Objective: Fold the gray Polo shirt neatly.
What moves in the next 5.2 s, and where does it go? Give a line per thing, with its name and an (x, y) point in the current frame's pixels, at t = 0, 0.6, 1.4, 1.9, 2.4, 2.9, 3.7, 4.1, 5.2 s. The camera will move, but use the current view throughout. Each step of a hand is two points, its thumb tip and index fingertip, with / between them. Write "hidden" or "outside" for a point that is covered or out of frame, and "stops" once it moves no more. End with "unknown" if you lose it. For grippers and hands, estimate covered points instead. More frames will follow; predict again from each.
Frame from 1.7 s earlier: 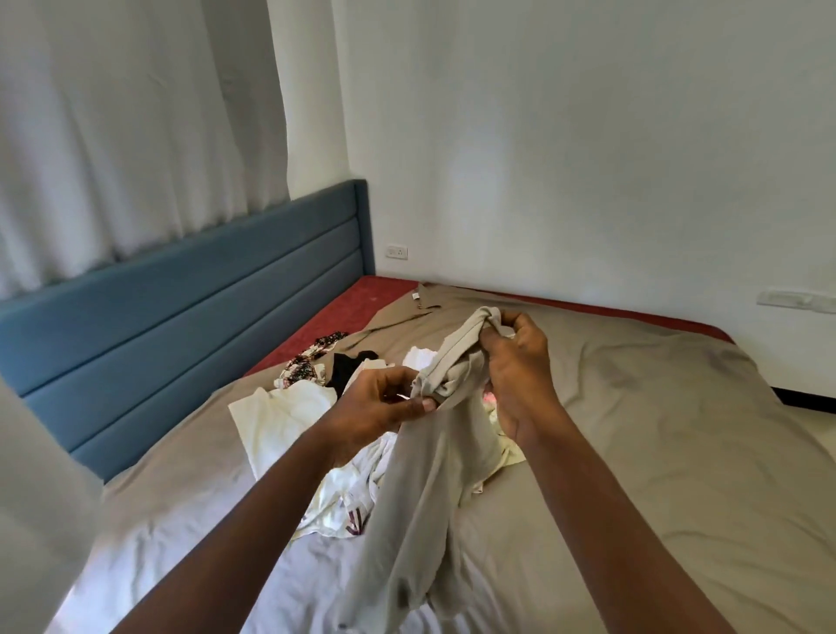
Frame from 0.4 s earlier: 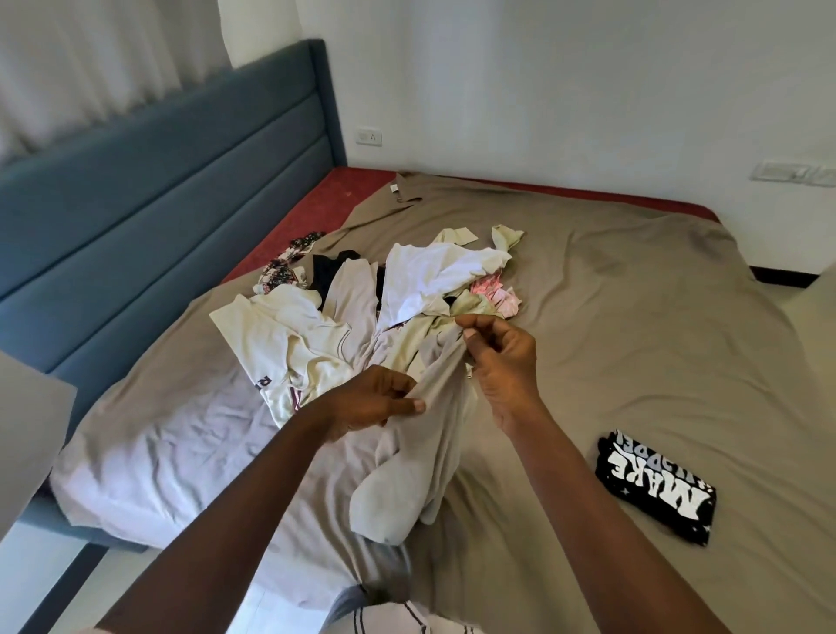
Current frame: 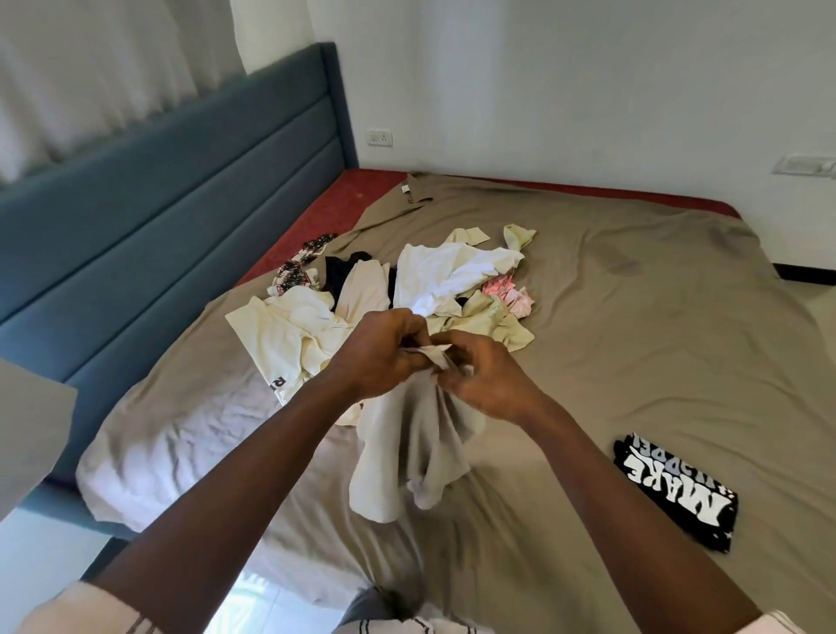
gray polo shirt: (411, 435) (439, 414) (432, 398) (438, 389) (569, 424) (426, 467) (399, 464) (426, 487) (441, 478)
left hand: (437, 364)/(424, 358) (405, 380)/(384, 362) (337, 336)/(335, 323) (316, 314)/(330, 304) (443, 434)/(423, 442) (321, 421)/(323, 420) (314, 451)/(320, 443) (329, 522)/(336, 509) (294, 492)/(285, 490)
right hand: (437, 377)/(424, 351) (488, 345)/(489, 335) (544, 331)/(538, 318) (604, 340)/(594, 337) (777, 328)/(767, 331) (495, 343)/(504, 344) (459, 375)/(459, 375) (495, 433)/(493, 422) (386, 483)/(387, 456)

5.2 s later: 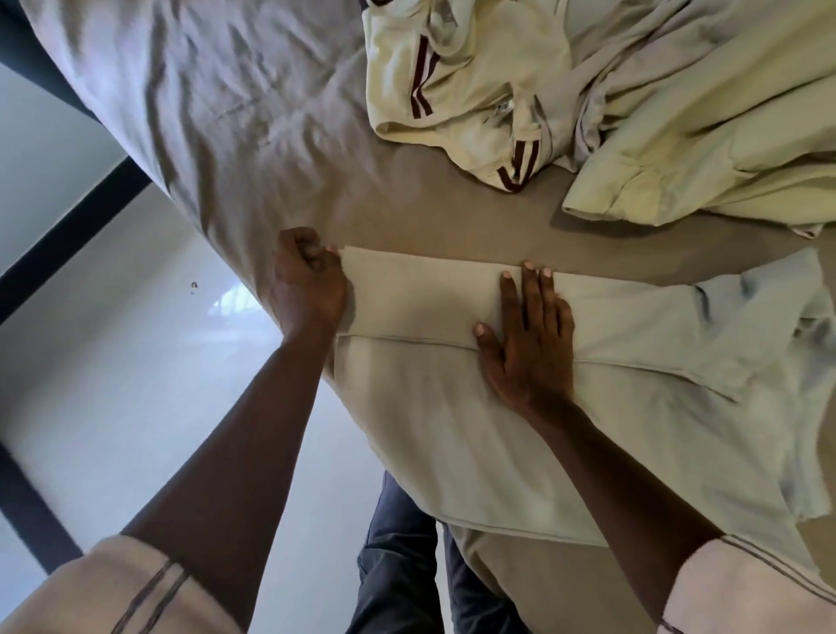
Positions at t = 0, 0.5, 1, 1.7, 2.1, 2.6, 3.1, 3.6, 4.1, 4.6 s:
gray polo shirt: (594, 392) (568, 418) (567, 422) (579, 367) (543, 363) (587, 375) (620, 369) (620, 374) (628, 379) (628, 380)
left hand: (328, 248)/(314, 235) (425, 463)/(402, 454) (366, 483)/(349, 470) (424, 402)/(391, 347) (631, 386)/(647, 357) (664, 292)/(676, 276) (700, 283)/(678, 282) (724, 317)/(684, 279) (735, 330)/(682, 281) (725, 333)/(681, 281)
right hand: (487, 323)/(514, 276) (587, 502)/(646, 503) (666, 514)/(683, 525) (573, 412)/(583, 384) (812, 422)/(805, 411) outside outside (785, 316)/(792, 316) (770, 397)/(784, 399) outside

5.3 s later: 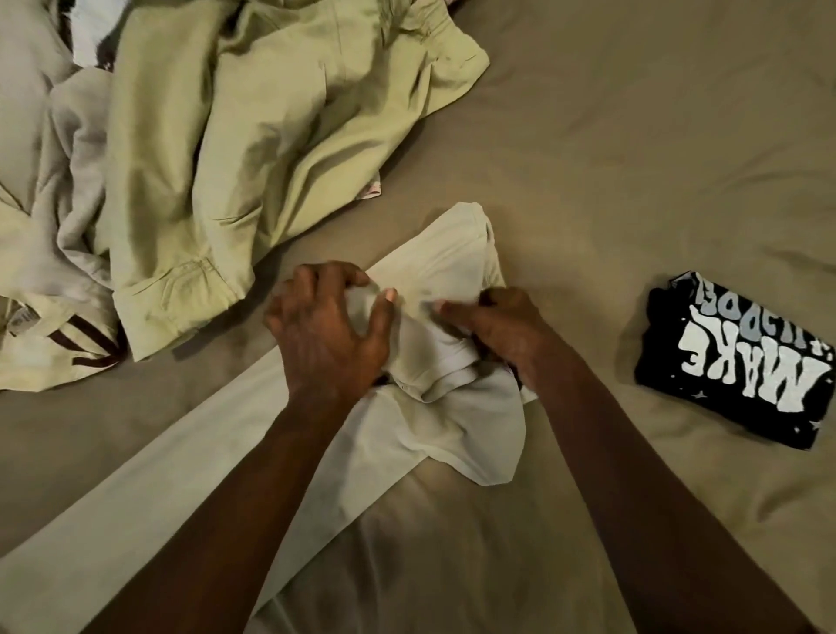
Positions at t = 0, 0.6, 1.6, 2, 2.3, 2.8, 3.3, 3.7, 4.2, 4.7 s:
gray polo shirt: (359, 425) (295, 434) (286, 424) (358, 403) (406, 407) (354, 407) (360, 416) (367, 414) (405, 426) (370, 405)
left hand: (391, 291)/(364, 285) (427, 402)/(429, 377) (410, 279)/(408, 251) (469, 235)/(468, 218) (476, 245)/(467, 214) (520, 451)/(513, 422) (498, 407)/(524, 397) (500, 370)/(495, 374) (492, 349)/(471, 364) (531, 392)/(505, 382)
right hand: (429, 304)/(449, 315) (474, 336)/(484, 342) (537, 290)/(541, 279) (547, 362)/(550, 333) (570, 339)/(591, 350) (579, 356)/(590, 368) (585, 318)/(590, 330) (612, 372)/(587, 378) (591, 335)/(595, 329) (567, 325)/(586, 305)

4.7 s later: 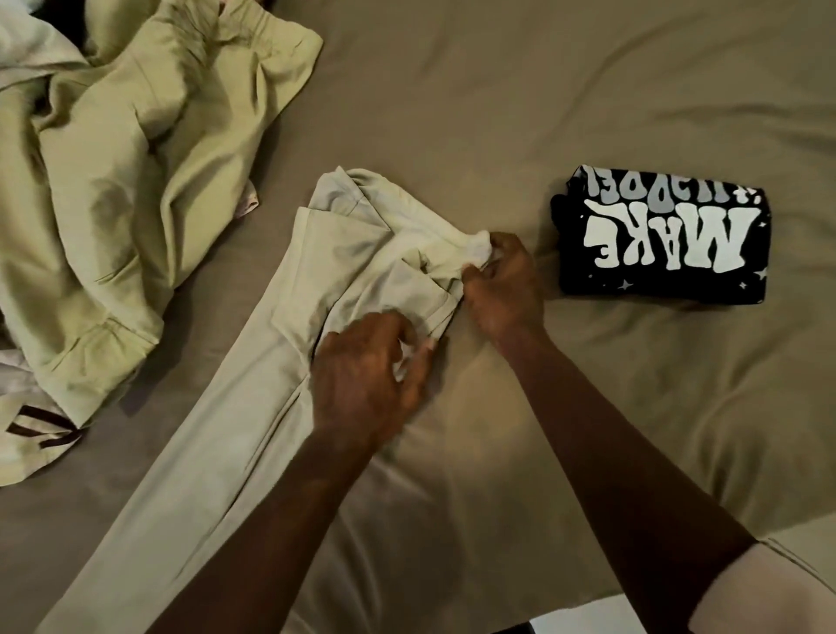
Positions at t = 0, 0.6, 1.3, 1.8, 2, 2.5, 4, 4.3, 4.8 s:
gray polo shirt: (287, 399) (291, 393) (330, 389) (325, 396) (312, 389) (294, 403) (273, 407) (256, 425) (266, 428)
left hand: (431, 338)/(407, 336) (433, 351)/(413, 343) (341, 236)/(336, 239) (311, 310)/(320, 297) (266, 283)/(278, 286) (297, 296)/(254, 264) (200, 544)/(165, 575) (104, 617)/outside outside
right hand: (467, 262)/(483, 237) (503, 252)/(508, 224) (466, 241)/(472, 201) (401, 314)/(427, 247) (395, 304)/(422, 250) (364, 235)/(368, 220) (284, 395)/(302, 327) (265, 416)/(280, 350) (227, 538)/(203, 478)

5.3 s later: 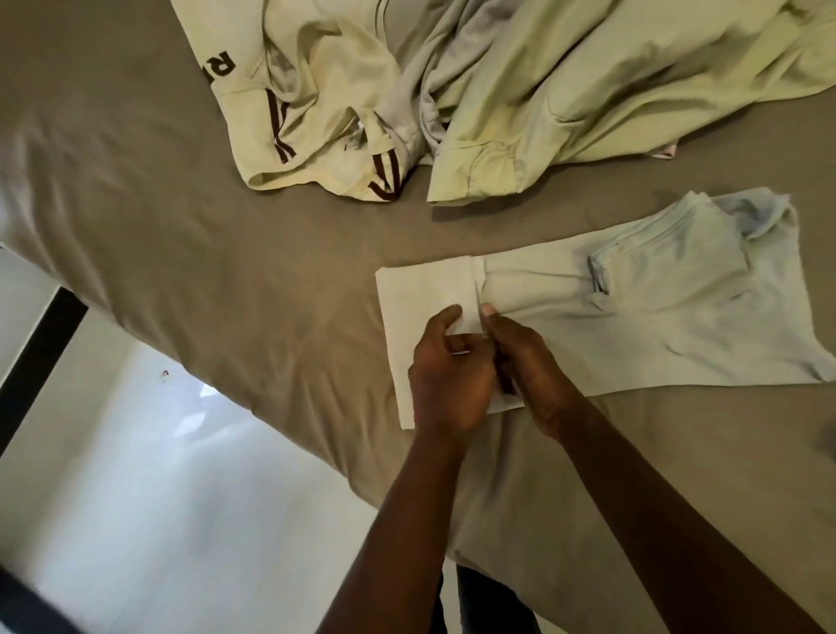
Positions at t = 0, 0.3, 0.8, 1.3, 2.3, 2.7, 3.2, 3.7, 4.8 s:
gray polo shirt: (594, 311) (601, 310) (606, 308) (680, 289) (652, 306) (660, 303) (643, 305) (645, 300) (745, 291)
left hand: (484, 336)/(461, 304) (416, 328)/(379, 323) (459, 339)/(427, 304) (611, 286)/(591, 271) (545, 289)/(525, 284) (546, 270)/(523, 278) (530, 290)/(510, 309) (617, 283)/(621, 282) (792, 326)/(771, 327)
right hand: (483, 311)/(460, 336) (474, 338)/(487, 310) (530, 354)/(541, 324) (653, 296)/(633, 313) (817, 155)/(803, 204) (803, 185)/(768, 230) (636, 269)/(645, 258) (619, 305)/(607, 295) (775, 393)/(762, 378)

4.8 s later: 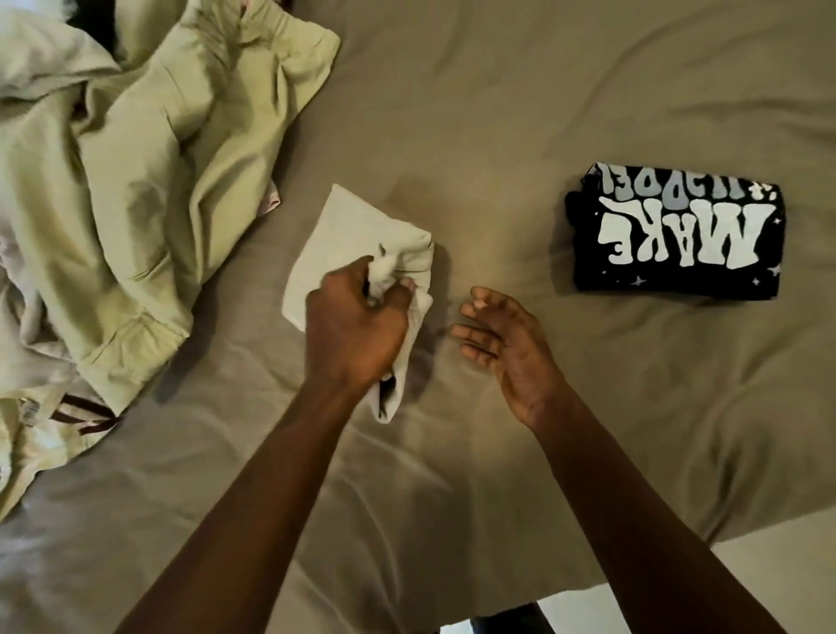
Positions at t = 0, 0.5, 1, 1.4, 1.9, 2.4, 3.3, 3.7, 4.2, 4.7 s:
gray polo shirt: (362, 281) (363, 369) (354, 352) (349, 361) (360, 359) (358, 365) (358, 361) stops
left hand: (406, 280)/(401, 289) (294, 344)/(291, 335) (253, 328)/(256, 334) (292, 393)/(287, 402) (334, 438)/(344, 406) (341, 423)/(339, 409) (351, 425)/(343, 414) (348, 419)/(345, 405) (342, 418)/(346, 397) (331, 399)/(312, 418)
right hand: (476, 306)/(471, 294) (443, 314)/(441, 315) (414, 269)/(421, 270) (384, 373)/(401, 414) (368, 424)/(400, 418) (358, 430)/(356, 427) (359, 428)/(357, 427) (360, 426)/(360, 428) (359, 426)/(353, 425) (364, 397)/(365, 422)

